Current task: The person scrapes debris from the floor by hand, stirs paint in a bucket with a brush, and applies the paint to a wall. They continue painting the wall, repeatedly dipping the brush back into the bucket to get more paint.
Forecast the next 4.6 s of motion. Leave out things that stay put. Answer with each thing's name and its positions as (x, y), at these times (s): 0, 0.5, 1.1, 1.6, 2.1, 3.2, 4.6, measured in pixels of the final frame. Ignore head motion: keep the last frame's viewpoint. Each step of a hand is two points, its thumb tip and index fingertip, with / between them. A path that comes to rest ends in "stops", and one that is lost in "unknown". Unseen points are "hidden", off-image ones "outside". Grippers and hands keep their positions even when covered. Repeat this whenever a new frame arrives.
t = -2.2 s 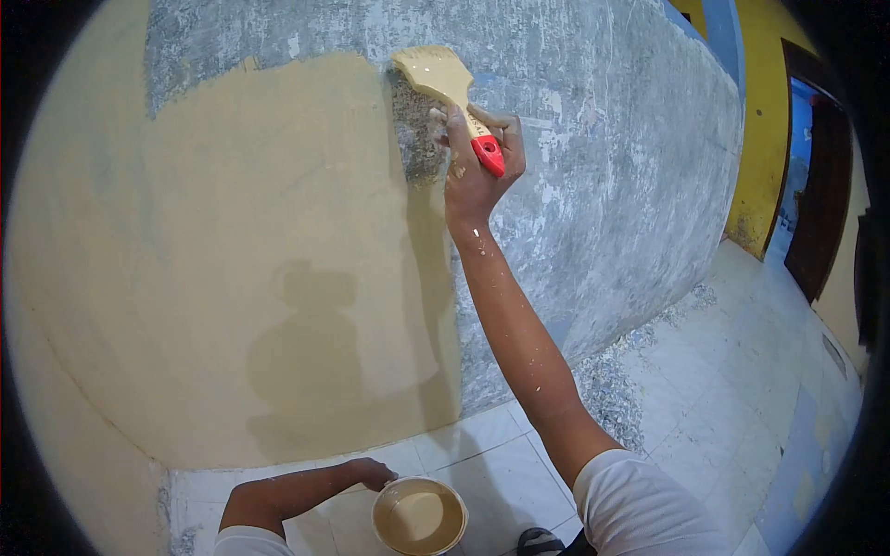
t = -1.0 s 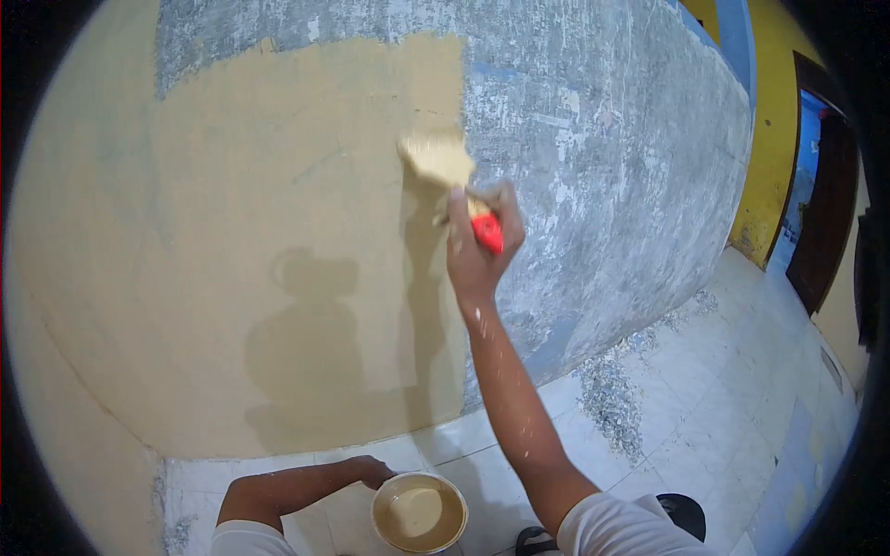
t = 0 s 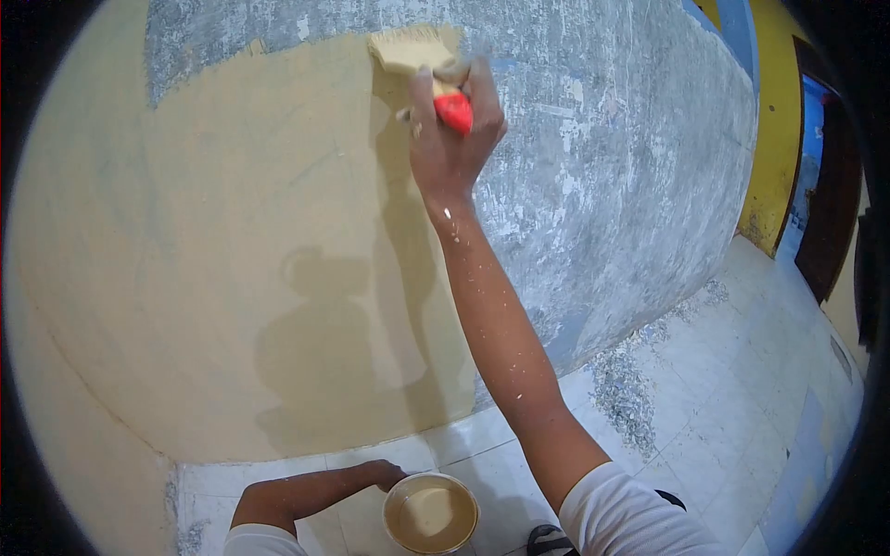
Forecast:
paintbrush with red-tipped handle: (428, 72) (463, 198) (466, 312) (467, 173) (460, 240) (468, 363) (440, 414)
right hand: (429, 71)/(441, 84) (470, 209)/(471, 221) (473, 318)/(479, 327) (473, 164)/(483, 180) (463, 246)/(470, 257) (472, 373)/(478, 376) (440, 421)/(446, 421)

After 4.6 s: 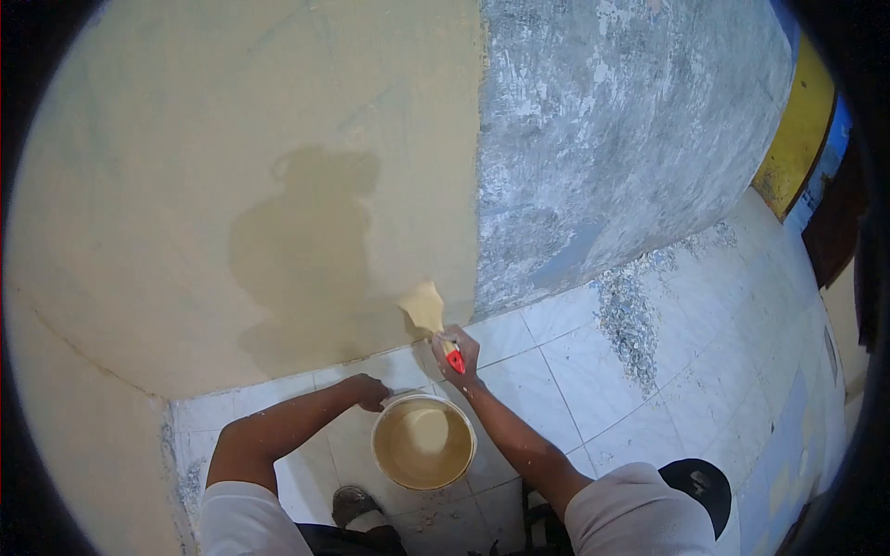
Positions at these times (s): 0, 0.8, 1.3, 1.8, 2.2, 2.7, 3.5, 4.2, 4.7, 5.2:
paintbrush with red-tipped handle: (435, 327) (391, 94) (334, 66) (371, 291) outside (330, 163) (373, 51) (512, 211) (480, 325) (470, 338)
left hand: (381, 411)/(384, 400) (383, 411)/(388, 403) (383, 417)/(387, 409) (396, 419)/(402, 408) (386, 425)/(386, 415) (385, 425)/(390, 414) (391, 422)/(395, 410) (391, 418)/(396, 406) (396, 405)/(402, 394) (403, 406)/(405, 391)
right hand: (436, 336)/(442, 336) (387, 88)/(400, 105) (329, 74)/(353, 88) (374, 297)/(382, 308) outside (332, 171)/(347, 191) (366, 54)/(380, 67) (524, 226)/(538, 232) (494, 332)/(493, 331) (472, 347)/(468, 348)

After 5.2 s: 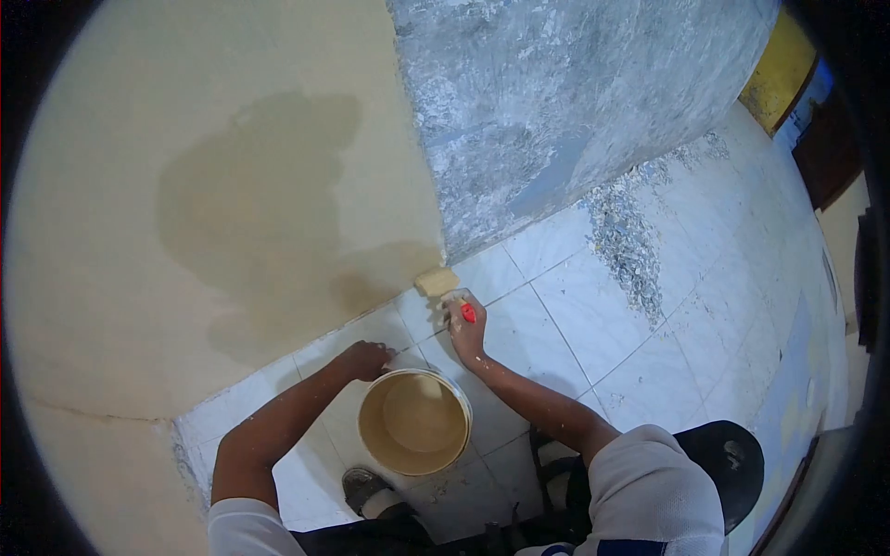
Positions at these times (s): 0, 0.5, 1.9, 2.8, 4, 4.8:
paintbrush with red-tipped handle: (446, 292) (433, 234) (401, 241) (390, 280) (373, 179) (401, 254)
right hand: (450, 302)/(445, 304) (443, 246)/(433, 245) (413, 281)/(410, 276) (397, 287)/(388, 288) (377, 203)/(363, 193) (403, 256)/(399, 263)

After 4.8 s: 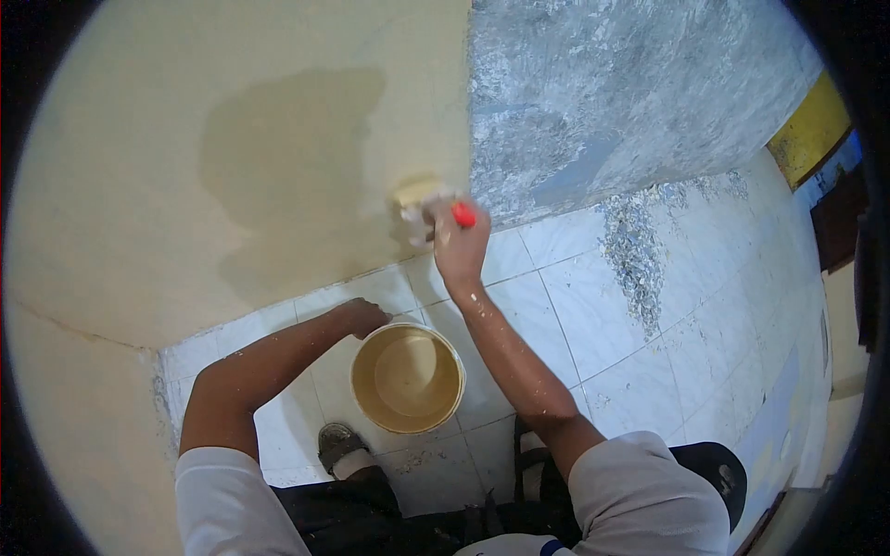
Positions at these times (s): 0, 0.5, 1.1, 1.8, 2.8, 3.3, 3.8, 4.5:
paintbrush with red-tipped handle: (434, 202) (454, 129) (435, 167) (433, 198) (322, 228) (481, 228) (487, 215) (488, 207)
white bucket of beige paint: (407, 378) (411, 379) (410, 377) (412, 375) (410, 366) (408, 369) (412, 374) (482, 369)
left hand: (376, 334)/(379, 324) (370, 340)/(374, 328) (375, 332)/(381, 323) (364, 341)/(367, 328) (375, 344)/(381, 332) (369, 361)/(368, 358) (379, 359)/(385, 377) (435, 359)/(439, 384)
right hand: (435, 203)/(430, 210) (459, 159)/(453, 156) (442, 170)/(433, 171) (443, 209)/(433, 211) (346, 226)/(338, 230) (474, 233)/(478, 229) (488, 211)/(495, 207) (492, 202)/(496, 200)

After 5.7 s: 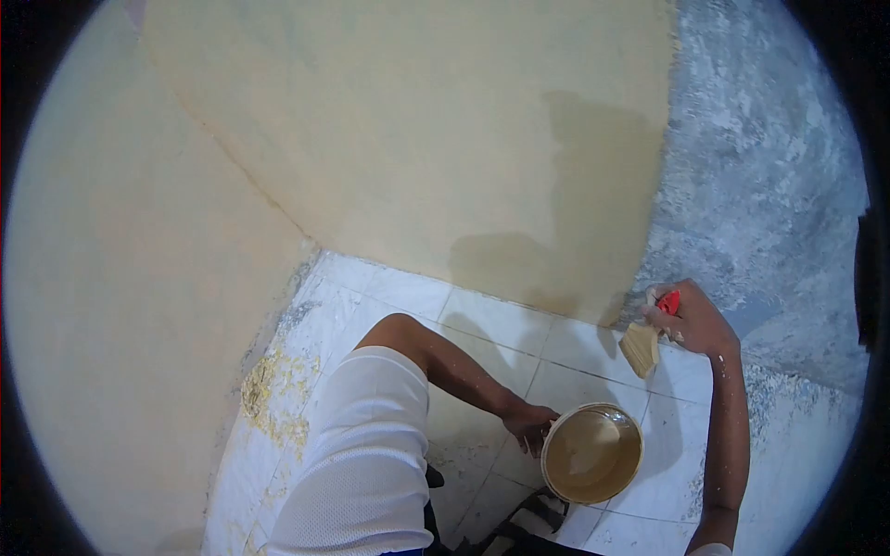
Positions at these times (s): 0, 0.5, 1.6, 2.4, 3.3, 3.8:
paintbrush with red-tipped handle: (648, 334) (690, 344) (754, 344) (757, 400) (685, 381) (707, 411)
white bucket of beige paint: (592, 453) (606, 462) (615, 462) (607, 435) (615, 437) (623, 452)
left hand: (564, 422)/(555, 446) (577, 422)/(580, 420) (637, 436)/(650, 440) (658, 408)/(646, 418) (639, 402)/(632, 402) (733, 416)/(724, 401)
right hand: (650, 312)/(664, 318) (691, 319)/(700, 324) (763, 312)/(775, 335) (767, 368)/(767, 382) (671, 366)/(684, 370) (702, 387)/(701, 379)

